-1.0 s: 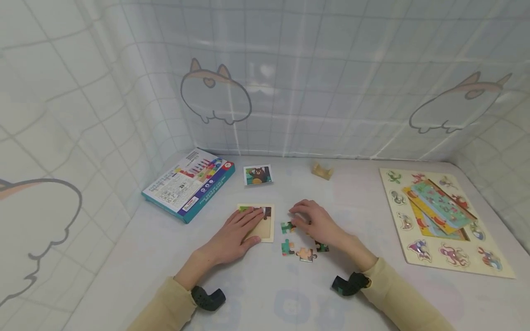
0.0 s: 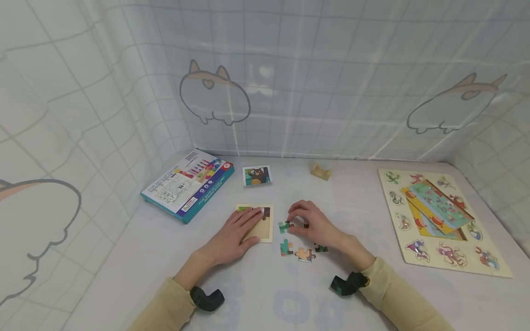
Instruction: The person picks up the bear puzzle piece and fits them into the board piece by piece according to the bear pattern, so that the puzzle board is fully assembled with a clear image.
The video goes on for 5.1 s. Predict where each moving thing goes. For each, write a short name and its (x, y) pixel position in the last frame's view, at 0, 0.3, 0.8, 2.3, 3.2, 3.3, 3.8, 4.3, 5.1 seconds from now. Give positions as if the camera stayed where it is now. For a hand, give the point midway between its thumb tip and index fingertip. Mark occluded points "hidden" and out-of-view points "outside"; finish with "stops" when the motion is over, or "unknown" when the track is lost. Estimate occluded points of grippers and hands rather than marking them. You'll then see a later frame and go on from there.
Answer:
green jigsaw piece: (285, 227) (285, 227) (285, 227) (261, 220) (245, 220) stops
left hand: (253, 228) (249, 224) (236, 227) unknown
right hand: (281, 229) (282, 228) (282, 228) (258, 221) (240, 223) (240, 223) (239, 223) (239, 224) (247, 221)

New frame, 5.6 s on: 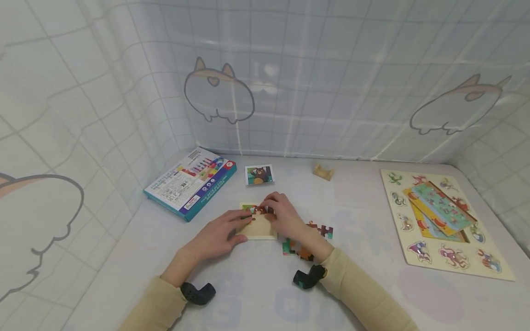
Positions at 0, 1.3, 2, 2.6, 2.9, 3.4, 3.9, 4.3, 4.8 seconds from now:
brown and tan jigsaw piece: (311, 225) (311, 225) (311, 225) (311, 230) (310, 228) (309, 225) (309, 224) (308, 222) (293, 217)
right hand: (255, 212) (259, 211) (304, 220) (307, 231) (306, 232) (306, 229) (306, 227) (305, 224) (289, 219)

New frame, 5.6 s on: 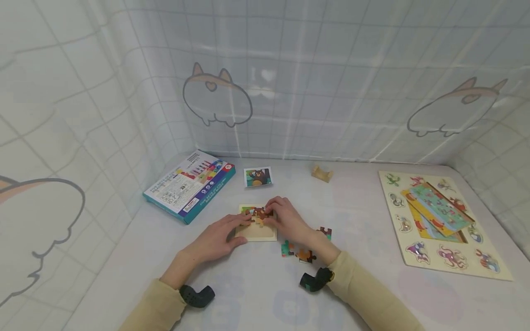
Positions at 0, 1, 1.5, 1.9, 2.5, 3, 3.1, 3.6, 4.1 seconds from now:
right hand: (257, 219) (251, 221) (251, 221) (251, 222) (252, 222) (252, 222) (252, 223) (270, 220) (306, 226)

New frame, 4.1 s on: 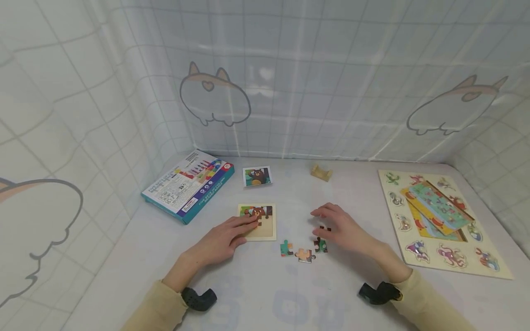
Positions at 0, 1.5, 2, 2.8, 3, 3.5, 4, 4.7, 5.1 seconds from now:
dark brown and teal jigsaw piece: (324, 231) (326, 227) (325, 225) (299, 216) (289, 217) (264, 217) stops
right hand: (306, 226) (315, 232) (315, 231) (290, 221) (280, 221) (257, 219) stops

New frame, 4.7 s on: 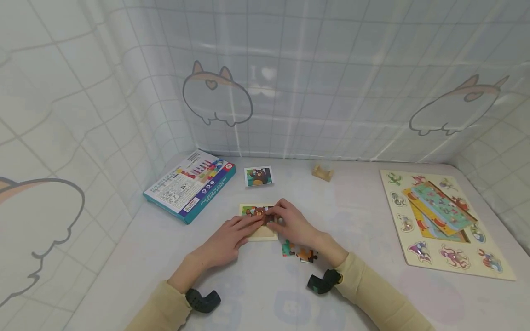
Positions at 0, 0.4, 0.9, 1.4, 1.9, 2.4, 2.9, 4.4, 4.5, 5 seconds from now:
right hand: (259, 222) (259, 222) (260, 222) (262, 222) (262, 222) (263, 222) (263, 223) (282, 250) stops

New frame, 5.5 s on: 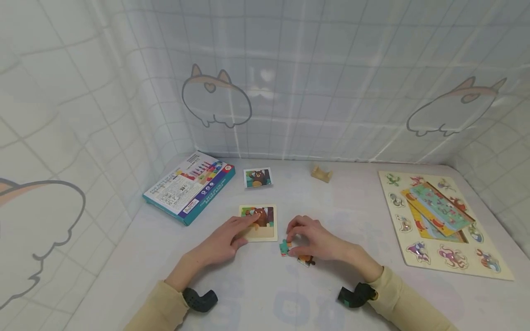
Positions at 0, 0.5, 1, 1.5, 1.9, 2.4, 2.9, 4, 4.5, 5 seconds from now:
teal and peach jigsaw piece: (286, 248) (285, 247) (285, 245) (283, 235) (262, 225) (253, 230) stops
right hand: (281, 253) (282, 252) (281, 250) (279, 239) (258, 229) (249, 232) (247, 234) (246, 233) (254, 226) (259, 223)

